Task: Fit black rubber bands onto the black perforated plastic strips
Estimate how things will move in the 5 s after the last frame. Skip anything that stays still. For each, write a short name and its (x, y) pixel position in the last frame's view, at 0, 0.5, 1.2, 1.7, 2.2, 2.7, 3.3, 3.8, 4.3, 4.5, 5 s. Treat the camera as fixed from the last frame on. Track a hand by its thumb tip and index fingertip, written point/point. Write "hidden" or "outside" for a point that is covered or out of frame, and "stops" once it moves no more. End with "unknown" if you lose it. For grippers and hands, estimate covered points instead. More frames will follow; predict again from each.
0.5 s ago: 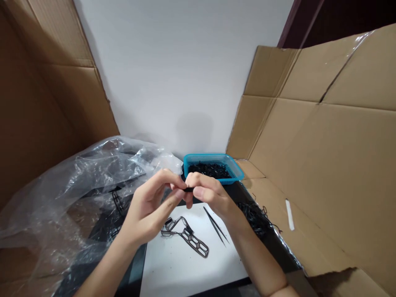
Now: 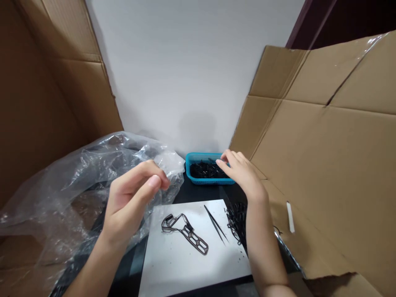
black perforated strip frame: (185, 232) (186, 231) (183, 219) (178, 197) (188, 210) (183, 208) (187, 199) (188, 192) (184, 228) stops
small black rubber piece: hidden hidden hidden (187, 180) (192, 183) (190, 183) (190, 175) (167, 164) (189, 182) (196, 187) (197, 189)
left hand: (157, 177)/(166, 186) (160, 195)/(165, 194) (186, 173)/(175, 187) (186, 177)/(181, 188) (192, 183)/(191, 192) (192, 181)/(188, 187) (186, 173)/(187, 176) (164, 159)/(164, 164) (181, 181)/(184, 179) (189, 186)/(193, 187) (190, 188)/(193, 188)
right hand: (219, 160)/(223, 164) (170, 216)/(172, 211) (193, 177)/(193, 184) (191, 186)/(191, 189) (193, 188)/(196, 196) (193, 185)/(197, 195) (194, 179)/(196, 188) (196, 177)/(200, 187) (195, 183)/(191, 190) (199, 186)/(199, 193) (199, 185)/(200, 195)

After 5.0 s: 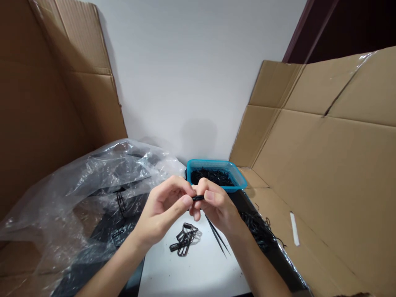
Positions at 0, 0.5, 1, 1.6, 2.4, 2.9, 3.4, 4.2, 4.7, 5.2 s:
black perforated strip frame: (184, 238) (184, 238) (181, 239) (160, 227) (190, 208) (189, 210) (189, 210) (196, 200) (199, 200) hidden
small black rubber piece: hidden hidden hidden hidden (193, 194) (191, 192) (189, 189) (195, 183) (173, 171) (183, 179)
left hand: (191, 198)/(194, 197) (165, 182)/(169, 183) (174, 182)/(177, 186) (193, 188)/(188, 201) (192, 193)/(191, 197) (193, 193)/(192, 196) (194, 190)/(193, 195) (197, 192)/(193, 183) (171, 172)/(172, 174) (179, 182)/(183, 178)
right hand: (199, 195)/(201, 204) (216, 172)/(221, 175) (193, 222)/(196, 227) (200, 195)/(198, 203) (199, 201)/(203, 205) (199, 197)/(204, 204) (196, 196)/(201, 204) (201, 187)/(206, 193) (209, 187)/(211, 195) (232, 171)/(232, 174)

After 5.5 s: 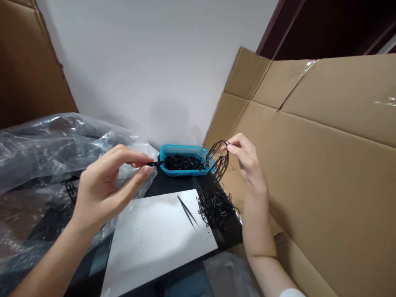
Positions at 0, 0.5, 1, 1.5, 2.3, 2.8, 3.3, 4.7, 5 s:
black perforated strip frame: (218, 161) (203, 203) hidden hidden hidden hidden hidden hidden hidden
small black rubber piece: (154, 163) (173, 180) (191, 195) (234, 140) hidden hidden hidden hidden hidden
long black perforated strip: hidden hidden hidden hidden hidden hidden (51, 184) (192, 201) (178, 194)
left hand: (151, 168)/(154, 163) (177, 193)/(179, 191) (187, 199)/(187, 200) (134, 174)/(138, 169) (87, 158)/(85, 156) unknown
right hand: (227, 146)/(227, 150) (200, 181)/(200, 190) (192, 189)/(192, 201) (241, 147)/(239, 147) (171, 208)/(171, 216) (171, 209)/(171, 216) (172, 211)/(172, 218) (187, 176)/(192, 176) (184, 181)/(189, 180)

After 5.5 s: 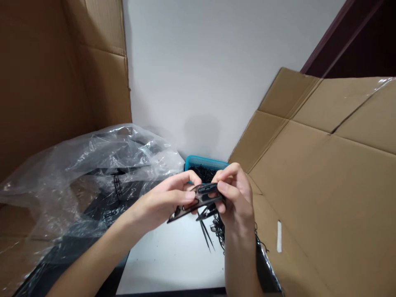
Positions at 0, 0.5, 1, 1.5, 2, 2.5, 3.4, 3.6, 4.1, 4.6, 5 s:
long black perforated strip: (202, 198) (188, 201) (181, 227) (174, 260) stops
left hand: (199, 194)/(196, 193) (173, 190)/(170, 191) (152, 216)/(149, 218) (151, 257)/(148, 250) (169, 260)/(172, 261) (189, 260)/(189, 266) (157, 256)/(159, 250) (184, 255)/(184, 258) (185, 255)/(187, 259) (150, 235)/(147, 240) (179, 293)/outside
right hand: (217, 182)/(222, 183) (215, 214)/(212, 208) (222, 237)/(221, 229) (214, 262)/(212, 261) (201, 255)/(201, 263) (195, 266)/(193, 266) (203, 260)/(200, 263) (198, 257)/(195, 260) (197, 258)/(191, 260) (199, 254)/(197, 260) outside

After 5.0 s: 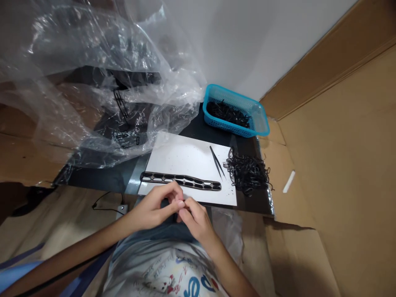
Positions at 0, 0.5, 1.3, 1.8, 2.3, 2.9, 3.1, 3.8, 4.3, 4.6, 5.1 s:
thin black rubber band: hidden hidden hidden hidden hidden hidden hidden hidden (166, 167) (181, 163) (205, 157)
left hand: (186, 203)/(182, 206) (182, 181)/(181, 180) (188, 177)/(187, 179) (189, 180)/(188, 181) (191, 179)/(189, 175) (191, 184)/(187, 188) (191, 183)/(186, 188) (184, 182)/(182, 186) (159, 169)/(158, 176) (239, 158)/(232, 158) (207, 158)/(202, 165)
right hand: (180, 211)/(178, 217) (235, 192)/(229, 196) (195, 178)/(194, 173) (195, 180)/(194, 180) (194, 182)/(194, 183) (196, 183)/(195, 186) (196, 184)/(195, 187) (194, 183)/(196, 188) (195, 184)/(194, 188) (192, 184)/(191, 186) (192, 182)/(191, 184)

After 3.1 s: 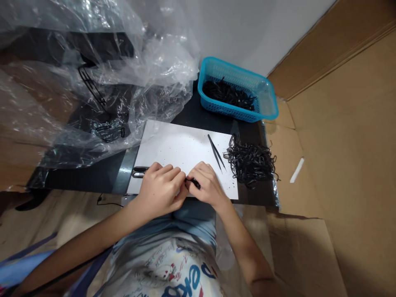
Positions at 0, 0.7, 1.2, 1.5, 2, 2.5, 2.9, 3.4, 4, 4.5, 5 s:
thin black rubber band: hidden hidden (152, 165) (171, 159) (199, 150) hidden hidden hidden hidden hidden hidden
left hand: (183, 181)/(178, 186) (176, 179)/(173, 184) (144, 167)/(143, 175) (239, 149)/(231, 149) (201, 151)/(196, 159) (218, 157)/(210, 159) (179, 175)/(174, 178) (192, 174)/(191, 173) (195, 182)/(189, 182) (192, 180)/(187, 184) (187, 177)/(183, 182)
right hand: (190, 180)/(190, 184) (188, 179)/(190, 184) (189, 180)/(188, 185) (187, 180)/(185, 182) (186, 177)/(185, 179) (187, 176)/(185, 177) (193, 180)/(191, 177) (198, 180)/(196, 177) (200, 179)/(196, 181) (199, 179)/(197, 186) (199, 179)/(198, 186)

